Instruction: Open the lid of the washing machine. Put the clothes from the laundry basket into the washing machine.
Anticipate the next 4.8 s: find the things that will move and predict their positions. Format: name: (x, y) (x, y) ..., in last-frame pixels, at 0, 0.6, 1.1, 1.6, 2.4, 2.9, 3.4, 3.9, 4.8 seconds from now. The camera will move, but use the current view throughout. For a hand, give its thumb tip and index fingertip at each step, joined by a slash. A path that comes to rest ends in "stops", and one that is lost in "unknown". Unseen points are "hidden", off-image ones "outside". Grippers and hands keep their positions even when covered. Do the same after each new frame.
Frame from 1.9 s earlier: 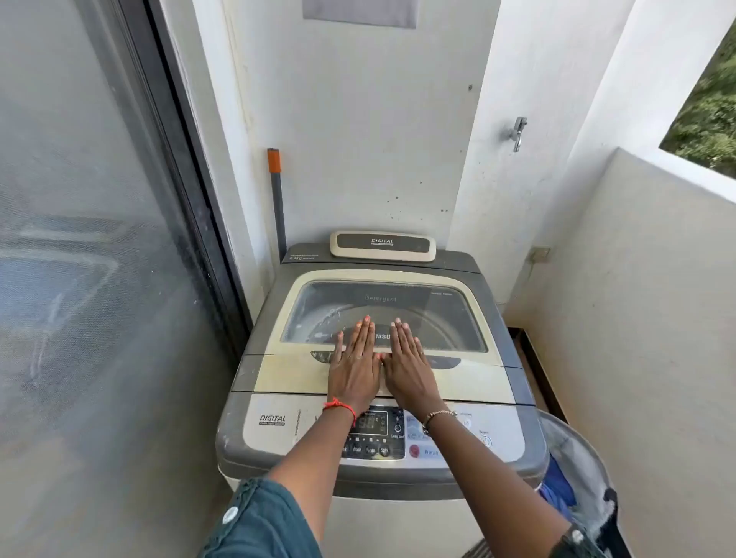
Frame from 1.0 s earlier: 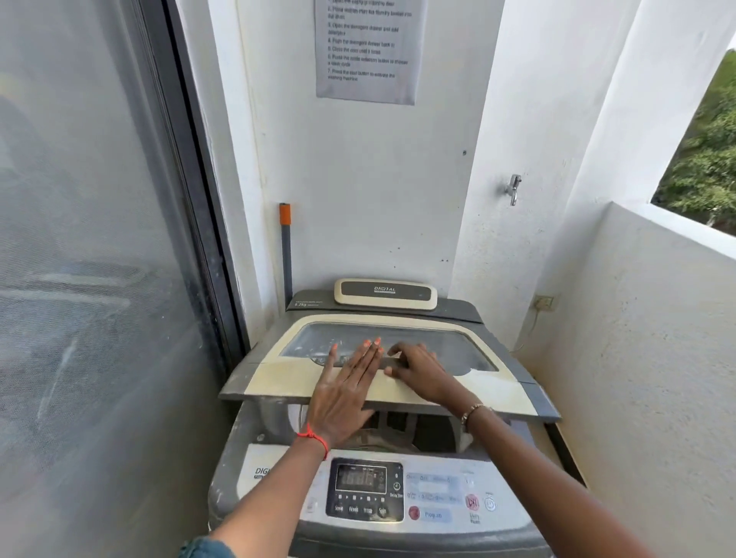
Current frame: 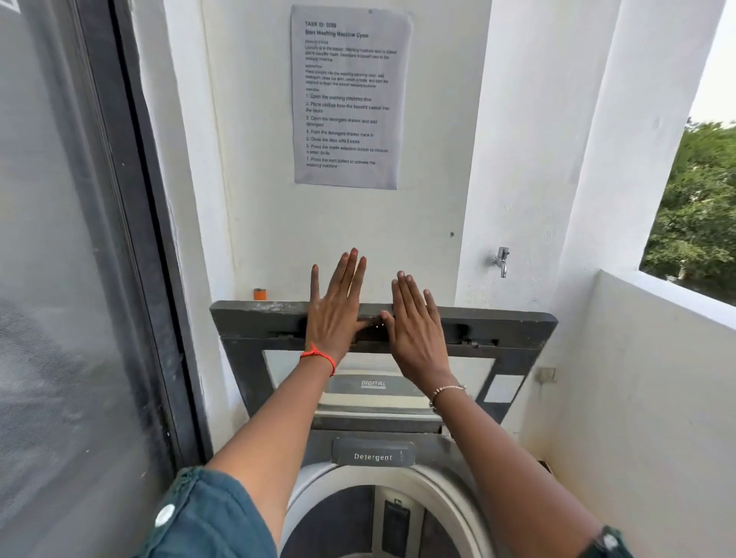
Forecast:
washing machine lid: (379, 362) (379, 346) stops
left hand: (376, 320)/(354, 258) (384, 310)/(358, 274) (388, 314)/(362, 266) (374, 339)/(349, 288) (416, 557)/(405, 556) outside outside outside outside
right hand: (386, 306)/(398, 288) (385, 285)/(390, 260) (382, 287)/(391, 260) (389, 313)/(398, 280) (450, 544)/(461, 490) outside outside outside outside

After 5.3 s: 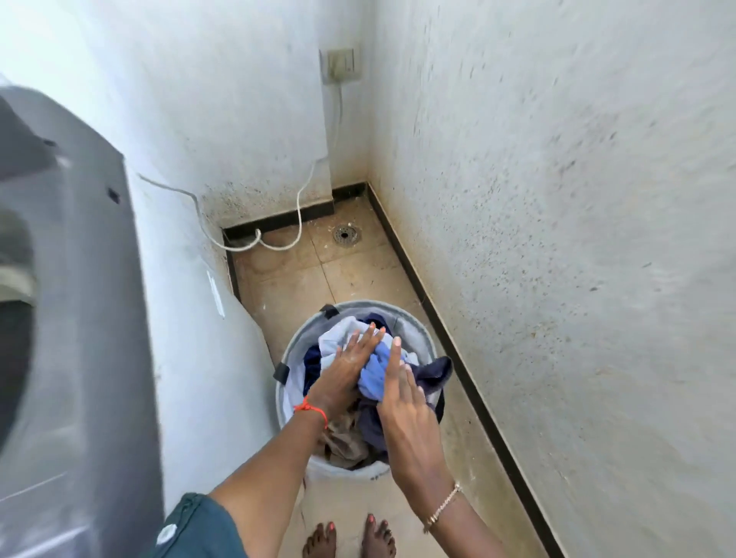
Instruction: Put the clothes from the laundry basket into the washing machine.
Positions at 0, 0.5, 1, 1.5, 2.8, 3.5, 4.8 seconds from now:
bunch of light blue and navy clothes: (379, 374) (141, 372) hidden outside (16, 452) stops
left hand: (371, 373)/(385, 333) outside/(22, 30) unknown
right hand: (385, 418)/(405, 337) (286, 316)/(201, 115) unknown

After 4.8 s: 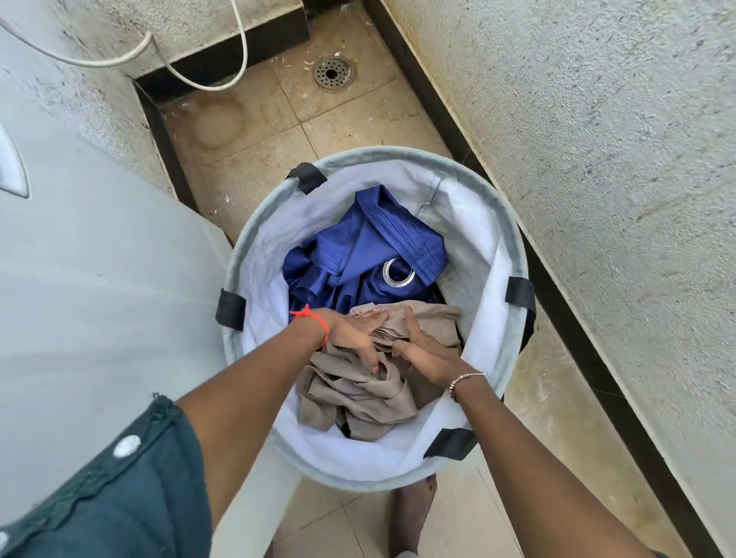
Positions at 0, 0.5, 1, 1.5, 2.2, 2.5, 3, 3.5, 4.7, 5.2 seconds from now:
beige garment: (374, 368) (390, 352) (376, 288) hidden hidden outside outside stops
royal blue curtain with eyelets: (362, 255) (362, 255) (362, 255) (362, 255) (362, 255) (362, 255) (362, 255) (362, 255) (362, 255) (365, 296)
left hand: (382, 366)/(391, 308) (373, 351)/(386, 328) (361, 304)/(386, 244) unknown
right hand: (387, 347)/(405, 303) (387, 358)/(395, 312) (375, 322)/(394, 250) unknown

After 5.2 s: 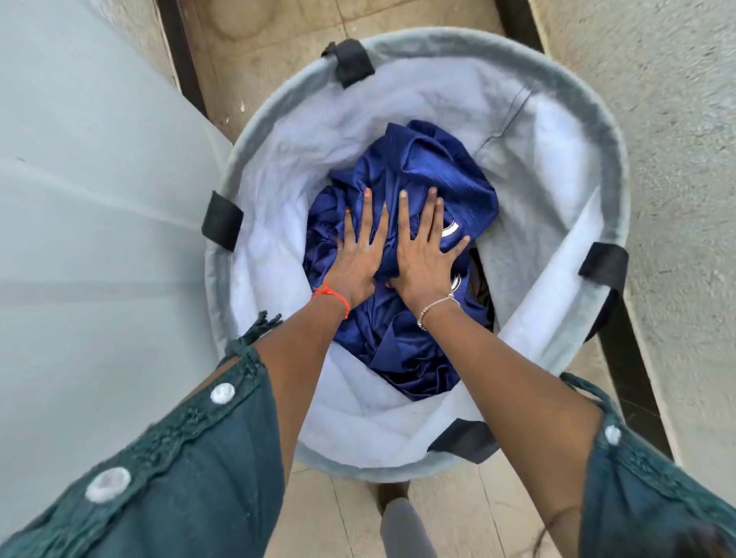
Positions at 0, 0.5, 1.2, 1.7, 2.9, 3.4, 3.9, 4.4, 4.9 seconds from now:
left hand: (374, 274)/(379, 200) (363, 290)/(377, 248) unknown
right hand: (392, 279)/(412, 193) (403, 273)/(399, 251) unknown

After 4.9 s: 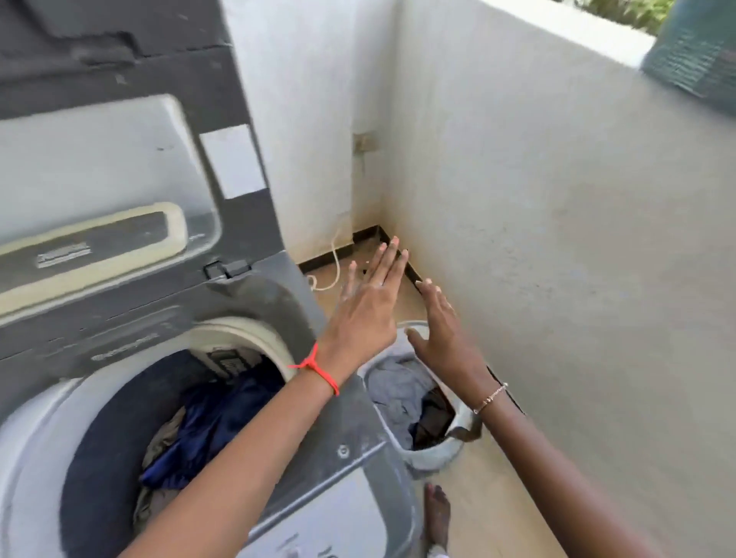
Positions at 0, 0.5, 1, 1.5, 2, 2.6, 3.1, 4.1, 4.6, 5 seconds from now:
large grey cloth: (397, 394) (397, 394) (397, 394) (398, 392) (400, 392) (430, 392) (457, 353) (167, 342) (151, 402) (177, 425)
left hand: (382, 306)/(402, 240) (436, 371)/(450, 332) (387, 416)/(405, 375) (388, 410)/(398, 381) (393, 396)/(398, 384) (420, 393)/(423, 374) (447, 345)/(449, 315) outside outside unknown
right hand: (408, 327)/(419, 279) (451, 367)/(466, 344) (401, 420)/(422, 384) (391, 416)/(405, 386) (403, 398)/(408, 386) (428, 394)/(428, 377) (462, 348)/(454, 325) outside (16, 420)/(1, 380) unknown

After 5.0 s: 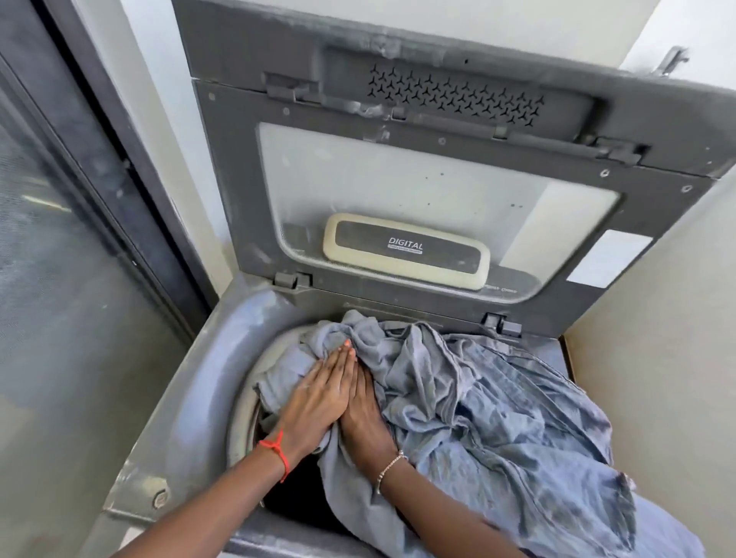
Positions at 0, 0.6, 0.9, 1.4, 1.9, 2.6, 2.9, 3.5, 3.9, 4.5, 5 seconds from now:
large grey cloth: (422, 434) (381, 443) (361, 442) (352, 456) (357, 449) stops

